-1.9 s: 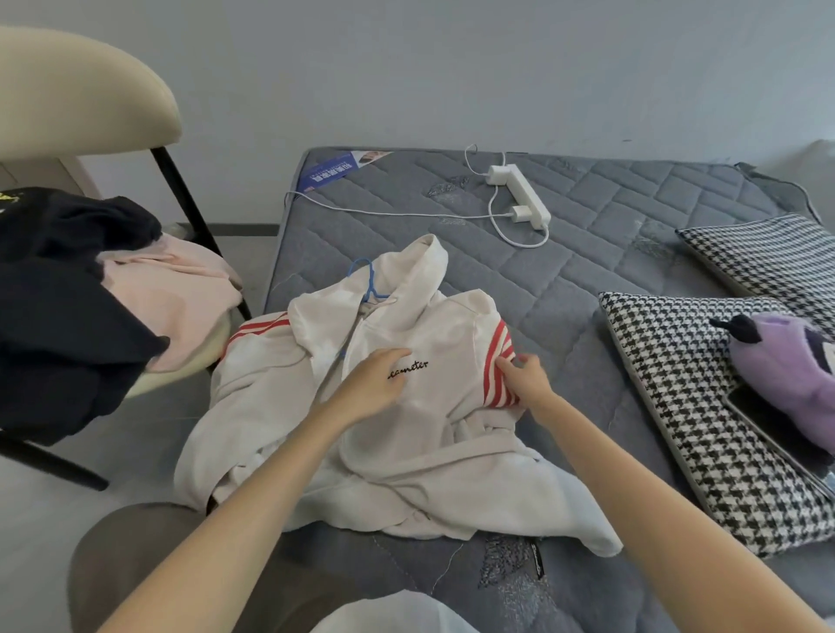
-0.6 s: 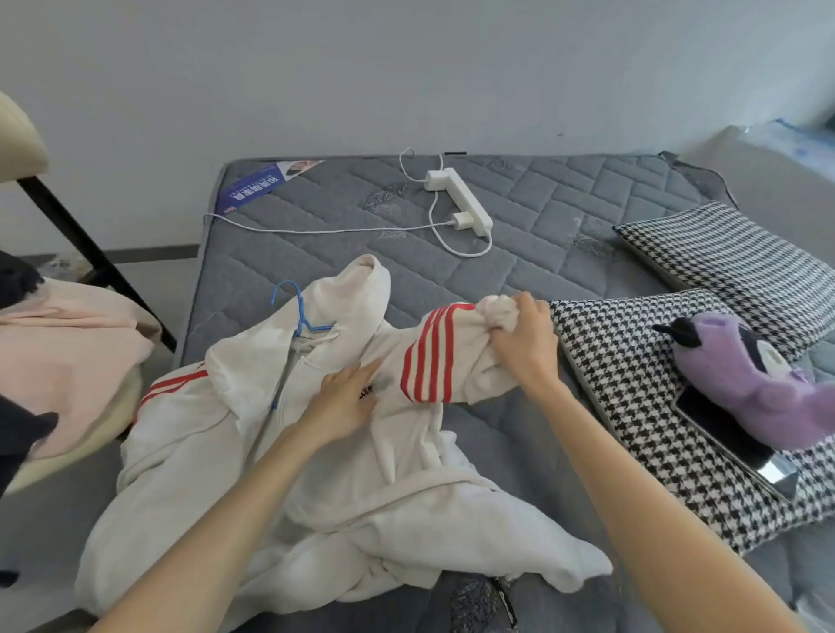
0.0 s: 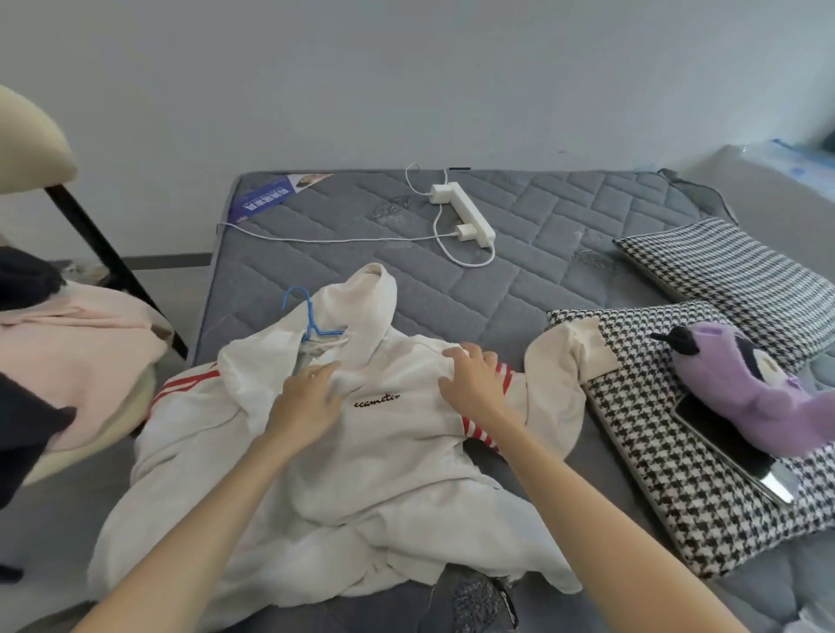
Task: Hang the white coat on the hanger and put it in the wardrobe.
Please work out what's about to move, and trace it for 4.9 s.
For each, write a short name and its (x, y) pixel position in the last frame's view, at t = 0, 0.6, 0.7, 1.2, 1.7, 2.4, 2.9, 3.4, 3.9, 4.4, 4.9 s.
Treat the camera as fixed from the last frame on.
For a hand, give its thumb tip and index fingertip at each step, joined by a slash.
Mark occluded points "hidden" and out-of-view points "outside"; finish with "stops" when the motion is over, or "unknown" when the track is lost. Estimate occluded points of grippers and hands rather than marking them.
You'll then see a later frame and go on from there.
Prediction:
white hooded coat with red stripes: (346, 450) (323, 455) (323, 451) (330, 442) (335, 456) (316, 452) (279, 466) (251, 450) (261, 461) (298, 490) (262, 527)
left hand: (338, 390)/(337, 359) (260, 400)/(252, 402) (258, 368)/(256, 374) (299, 346)/(291, 330) (267, 421)/(250, 381) (193, 483)/(176, 459) (149, 483)/(140, 504) (165, 473)/(144, 485) (166, 453)/(141, 481) (269, 520)/(282, 520) outside
right hand: (448, 377)/(447, 347) (330, 415)/(326, 388) (333, 407)/(333, 394) (358, 368)/(346, 352) (338, 332)/(338, 333) (332, 451)/(328, 441) (254, 428)/(273, 439) (232, 473)/(236, 463) (267, 494)/(249, 471) (387, 530)/(415, 536) (269, 621)/(301, 573)

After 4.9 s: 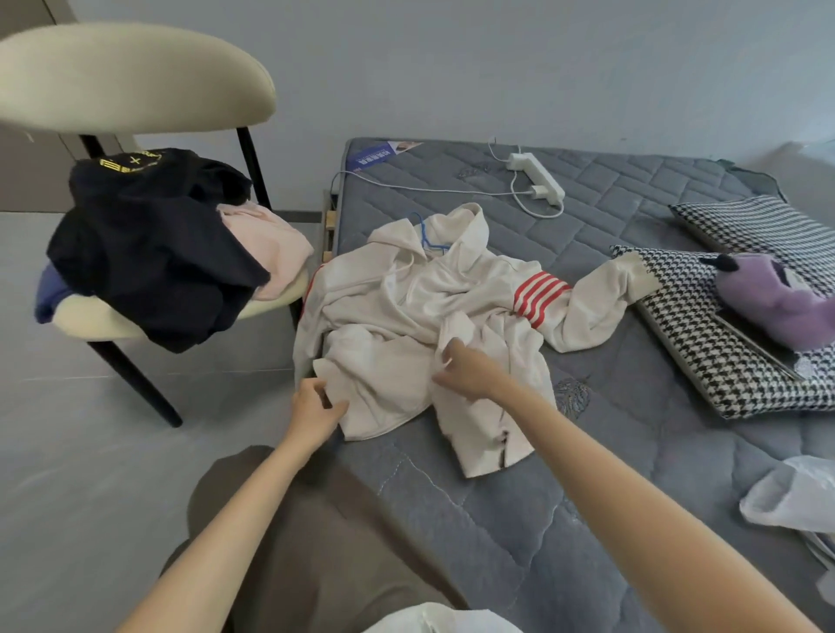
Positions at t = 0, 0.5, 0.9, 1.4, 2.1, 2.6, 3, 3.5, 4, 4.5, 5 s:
white hooded coat with red stripes: (424, 326) (426, 338) (432, 333) (435, 329) (434, 332) (434, 333) (435, 331) (433, 332) (433, 333) (433, 336) (444, 319)
left hand: (344, 402)/(326, 385) (362, 409)/(344, 402) (376, 424)/(370, 425) (360, 405)/(357, 396) (364, 447)/(325, 436) (428, 444)/(423, 439) (417, 416)/(419, 415) (369, 422)/(358, 423) (372, 444)/(361, 443) (428, 471)/(426, 465) (406, 334)/(406, 317)
right hand: (435, 371)/(447, 358) (446, 466)/(446, 455) (427, 460)/(423, 459) (413, 486)/(390, 481) (407, 500)/(418, 496) (415, 501)/(416, 494) (422, 461)/(417, 463) (431, 459)/(424, 462) (448, 437)/(437, 431) (463, 439)/(459, 436) (494, 377)/(481, 372)

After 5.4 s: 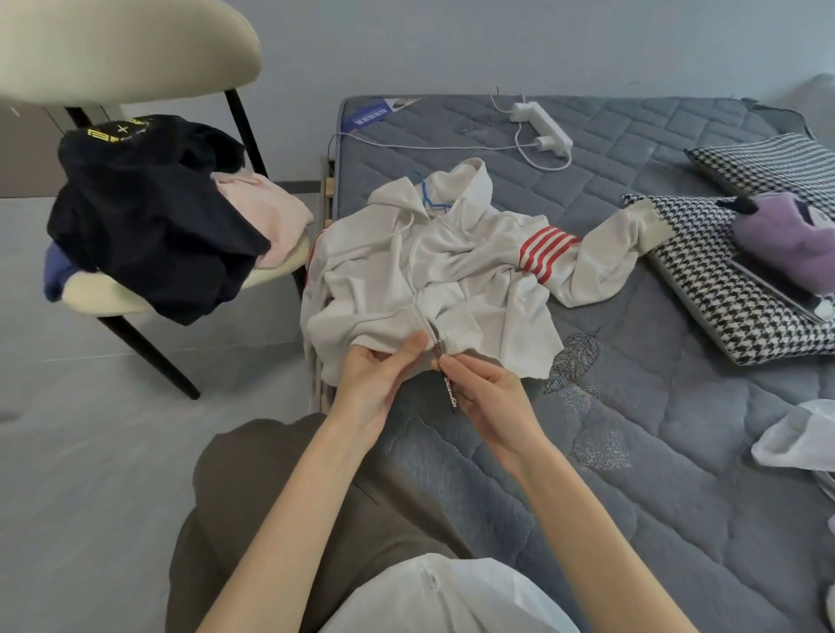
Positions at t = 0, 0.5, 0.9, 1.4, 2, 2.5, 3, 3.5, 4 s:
white hooded coat with red stripes: (433, 274) (434, 275) (435, 276) (435, 276) (435, 282) (429, 295) (425, 305) (427, 303) (429, 313)
left hand: (428, 335)/(430, 324) (427, 341)/(428, 330) (424, 356)/(417, 352) (428, 373)/(415, 382) (428, 379)/(409, 382) (421, 413)/(413, 421) (412, 431)/(404, 451) (450, 384)/(410, 383) (425, 406)/(402, 425)
right hand: (442, 361)/(427, 361) (442, 364)/(427, 366) (439, 376)/(426, 384) (439, 385)/(426, 392) (438, 396)/(431, 414) (430, 393)/(432, 405) (433, 343)/(436, 360) (428, 363)/(449, 370) (445, 289)/(453, 310)

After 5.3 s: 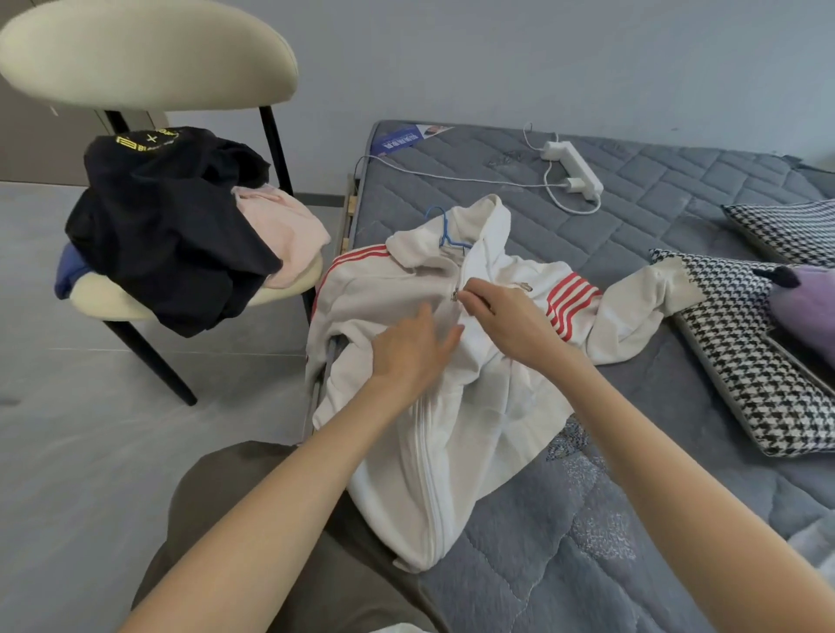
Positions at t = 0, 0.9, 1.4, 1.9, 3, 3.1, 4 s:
white hooded coat with red stripes: (444, 365) (447, 361) (448, 362) (446, 368) (452, 319) (451, 312) (481, 348)
dark blue hanger: (446, 241) (446, 241) (446, 241) (443, 255) (496, 89) (501, 70) (590, 103)
left hand: (460, 321)/(425, 321) (425, 365)/(401, 372) (437, 352)/(442, 319) (439, 350)/(442, 318) (418, 130)/(427, 170) (417, 115)/(427, 153) (460, 224)/(466, 242)
right hand: (460, 292)/(471, 315) (471, 237)/(470, 258) (465, 252)/(462, 238) (446, 256)/(451, 260) (512, 81)/(497, 75) (520, 68)/(501, 60) (593, 77)/(571, 92)

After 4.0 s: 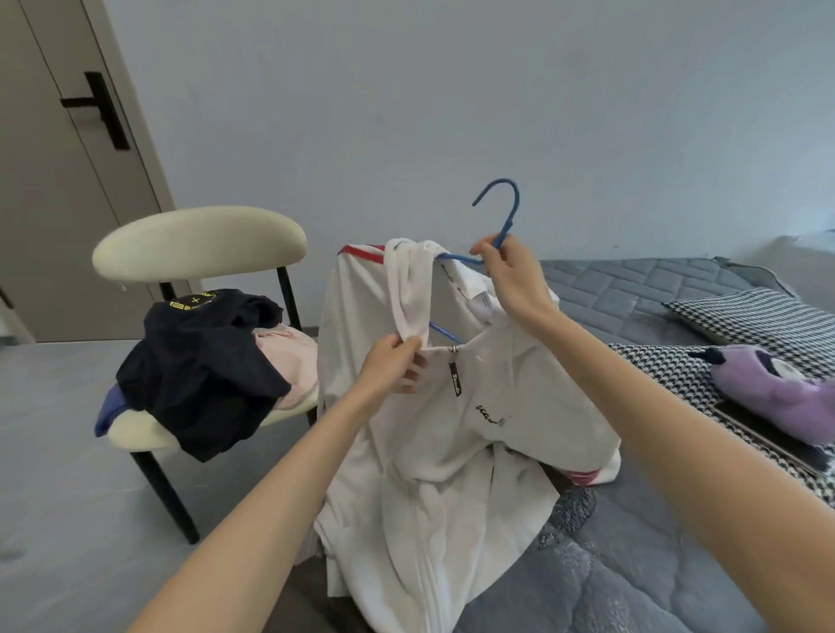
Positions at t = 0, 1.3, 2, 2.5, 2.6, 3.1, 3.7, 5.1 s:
white hooded coat with red stripes: (444, 431) (417, 435) (426, 428) (427, 433) (427, 437) (420, 447) (408, 464) (397, 443)
dark blue hanger: (480, 262) (445, 274) (439, 249) (458, 260) (447, 260) (417, 291) (402, 328) (346, 288)
left hand: (419, 339)/(424, 352) (326, 263)/(340, 263) (336, 267)/(346, 247) (322, 283)/(357, 269) (316, 278)/(352, 260) (388, 297)/(389, 312) (379, 335)/(383, 341) (324, 298)/(338, 305)
right hand: (484, 246)/(472, 255) (451, 263)/(441, 272) (443, 233)/(437, 248) (462, 243)/(450, 251) (448, 248)/(439, 257) (465, 258)/(459, 267) (467, 311)/(477, 325) (431, 299)/(426, 296)

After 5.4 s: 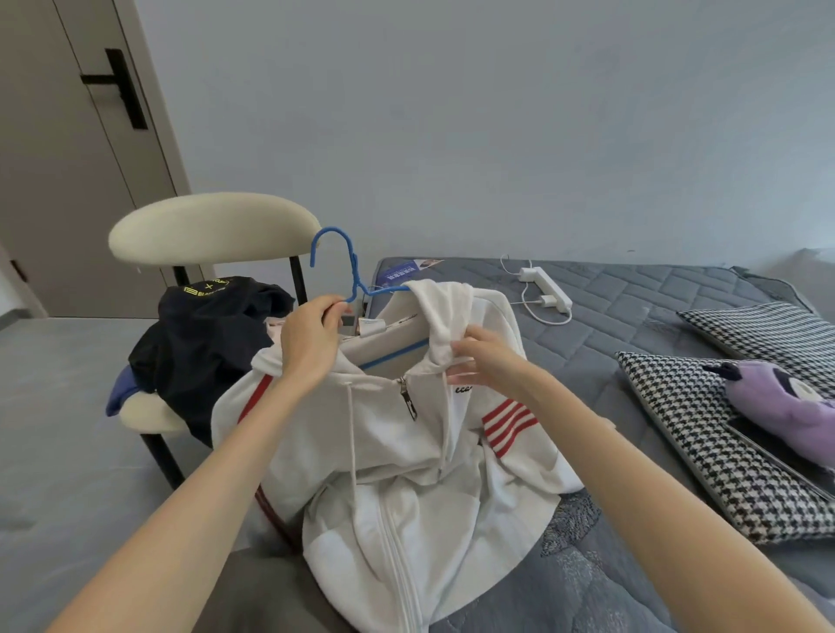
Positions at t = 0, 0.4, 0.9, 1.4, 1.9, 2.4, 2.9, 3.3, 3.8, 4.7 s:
white hooded coat with red stripes: (404, 457) (400, 452) (398, 433) (201, 413) outside outside outside outside outside outside
dark blue hanger: (360, 295) (365, 281) (370, 246) (92, 177) outside outside outside outside outside outside
left hand: (338, 299)/(349, 305) (341, 282)/(354, 288) (348, 242)/(357, 253) (53, 173)/(81, 185) outside unknown
right hand: (448, 349)/(441, 344) (446, 357)/(445, 359) (439, 254)/(435, 235) (158, 167)/(170, 193) outside outside outside outside outside outside

